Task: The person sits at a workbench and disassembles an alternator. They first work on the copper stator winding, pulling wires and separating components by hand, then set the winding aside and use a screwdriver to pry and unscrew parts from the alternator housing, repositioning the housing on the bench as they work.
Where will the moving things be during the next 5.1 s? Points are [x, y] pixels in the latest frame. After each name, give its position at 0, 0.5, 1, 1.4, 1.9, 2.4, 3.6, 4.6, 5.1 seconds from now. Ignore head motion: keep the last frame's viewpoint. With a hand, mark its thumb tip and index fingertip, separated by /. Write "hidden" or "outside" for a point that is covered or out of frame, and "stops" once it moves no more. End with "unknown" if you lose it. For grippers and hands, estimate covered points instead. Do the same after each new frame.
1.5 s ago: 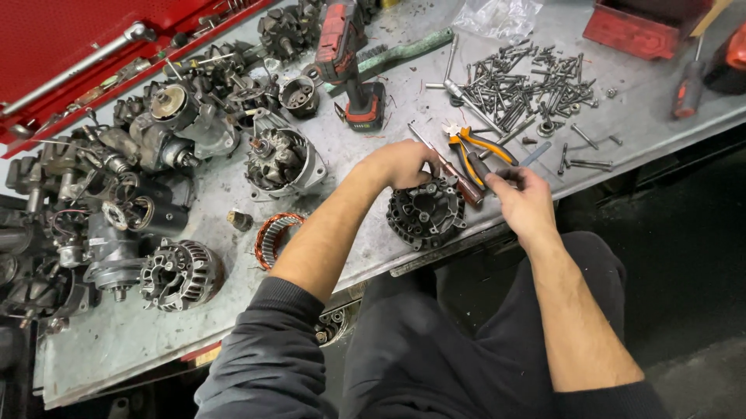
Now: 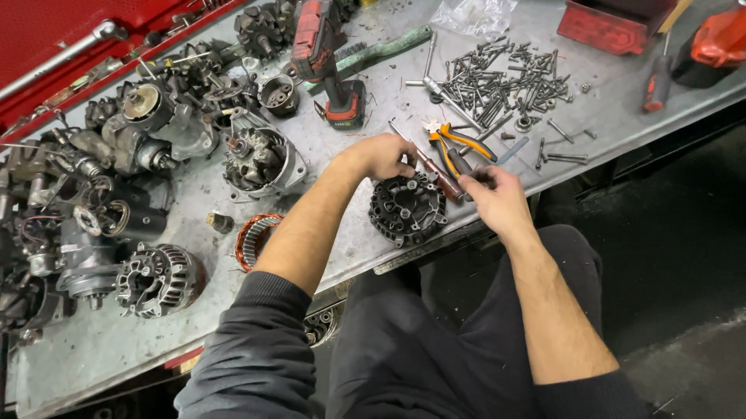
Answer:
black rectifier plate: [407, 204] [407, 204] [407, 204] [407, 204] [407, 204] [413, 199] [353, 143] [338, 147] [338, 147]
small dark alternator part: [486, 180] [482, 179] [480, 181] [480, 185] [472, 189] [473, 192] [472, 194] [517, 210] hidden
left hand: [409, 176]/[413, 164] [409, 176]/[415, 168] [413, 167]/[411, 162] [412, 179]/[416, 169] [339, 162]/[350, 167] [412, 217]/[409, 205] [374, 167]/[365, 142] [422, 243]/[404, 209] [420, 240]/[403, 210]
right hand: [463, 179]/[466, 180] [461, 180]/[466, 181] [460, 184]/[465, 184] [460, 185]/[465, 185] [453, 193]/[459, 192] [452, 197]/[457, 194] [453, 201]/[459, 197] [486, 232]/[480, 209] unknown

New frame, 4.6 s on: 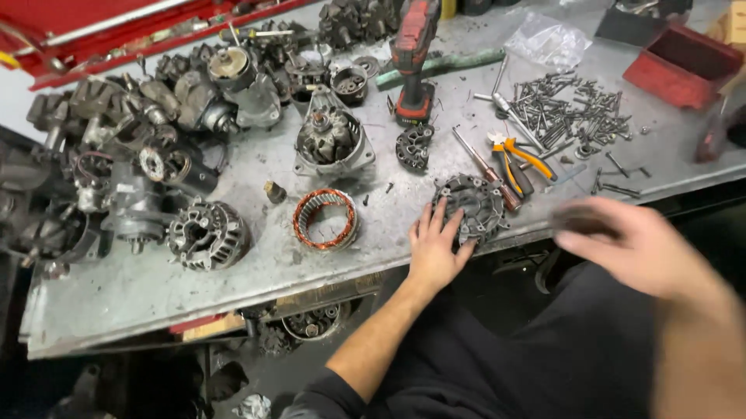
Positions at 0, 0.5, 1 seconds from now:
left hand: [473, 246]/[461, 212] [473, 243]/[460, 212] [474, 231]/[460, 197]

